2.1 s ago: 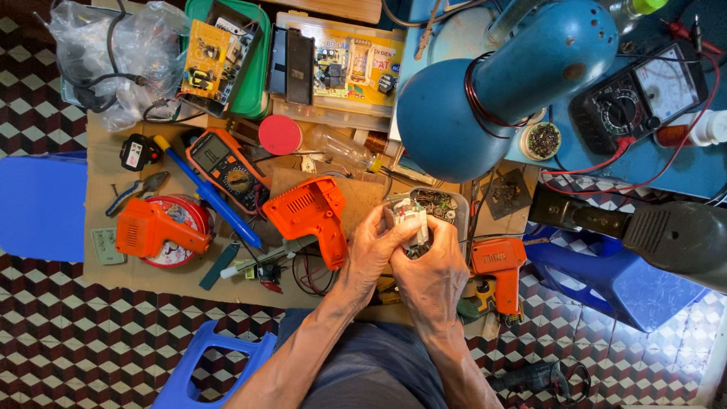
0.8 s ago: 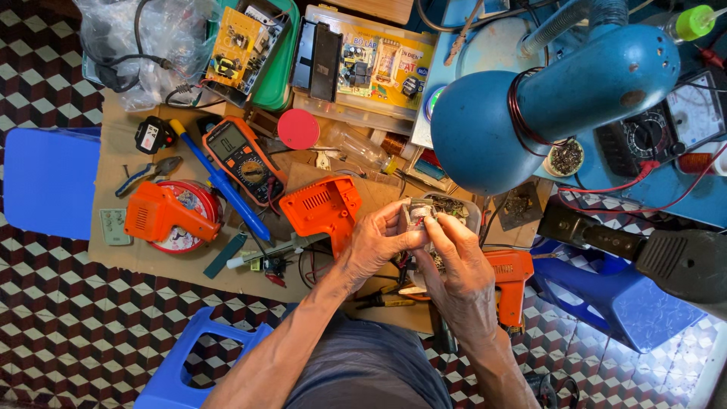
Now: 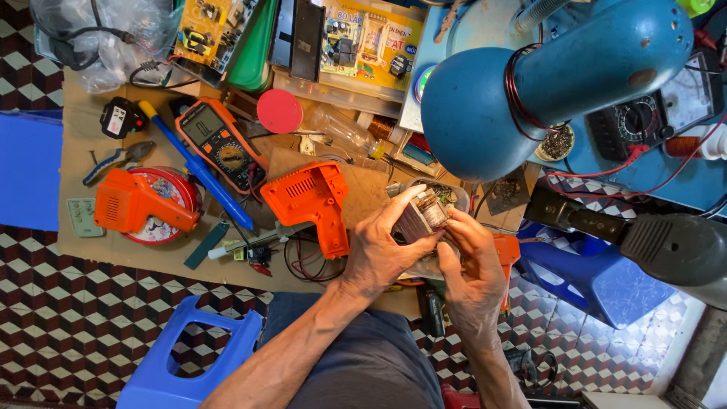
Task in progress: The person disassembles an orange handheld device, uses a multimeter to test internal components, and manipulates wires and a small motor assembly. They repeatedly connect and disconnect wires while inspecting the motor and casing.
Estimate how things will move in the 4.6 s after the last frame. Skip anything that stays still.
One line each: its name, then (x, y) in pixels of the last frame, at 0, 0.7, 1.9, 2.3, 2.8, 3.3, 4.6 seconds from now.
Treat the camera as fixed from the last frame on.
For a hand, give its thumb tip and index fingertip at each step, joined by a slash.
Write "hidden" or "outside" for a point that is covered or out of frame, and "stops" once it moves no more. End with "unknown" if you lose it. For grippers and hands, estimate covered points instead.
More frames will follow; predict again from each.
small motor assembly with wires: (420, 217) (430, 222) (433, 232) (427, 237) (408, 242) (404, 252) (411, 251)
dark orange soldering gun: (505, 252) (505, 252) (505, 252) (505, 252) (505, 252) (500, 247) (618, 223)
left hand: (439, 234)/(420, 185) (438, 241)/(428, 190) (429, 217)/(436, 206) (421, 221)/(436, 220) (398, 224)/(413, 225) (395, 234)/(405, 237) (398, 241)/(412, 229)
right hand: (443, 247)/(452, 220) (453, 253)/(458, 230) (526, 309)/(547, 293) (520, 311)/(532, 298) (518, 289)/(524, 280) (490, 268)/(519, 257) (564, 211)/(563, 215)

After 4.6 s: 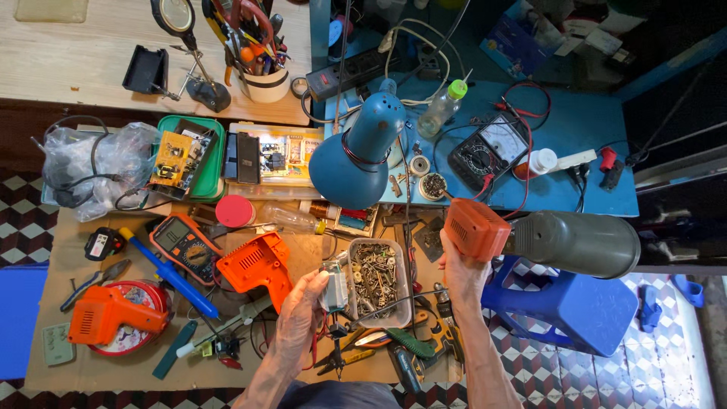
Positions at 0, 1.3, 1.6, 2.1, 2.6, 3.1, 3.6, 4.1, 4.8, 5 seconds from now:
small motor assembly with wires: (334, 287) (338, 277) (337, 279) (342, 274) (336, 278) stops
dark orange soldering gun: (475, 232) (474, 233) (472, 233) (475, 231) (436, 290) (419, 293) stops
left hand: (318, 278)/(334, 273) (327, 264)/(340, 256) (327, 264)/(341, 257) (335, 257)/(347, 250) (328, 263)/(337, 254) (329, 264)/(342, 262) (329, 265)/(340, 264) (325, 265)/(342, 266) (320, 262)/(339, 269) (316, 260)/(338, 271)
right hand: (444, 236)/(448, 241) (442, 234)/(450, 233) (440, 234)/(446, 234) (443, 234)/(459, 228) (404, 303)/(403, 292) (389, 311)/(390, 302) stops

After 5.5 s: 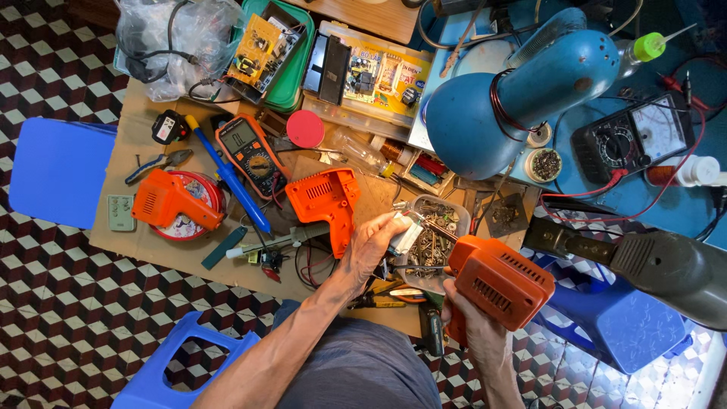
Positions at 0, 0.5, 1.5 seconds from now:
dark orange soldering gun: (496, 284) (493, 282) (515, 307)
left hand: (403, 220)/(415, 222) (401, 222)/(412, 223) (395, 224)/(408, 236)
right hand: (452, 288)/(448, 284) (449, 286)/(448, 280) (474, 294)/(481, 288)

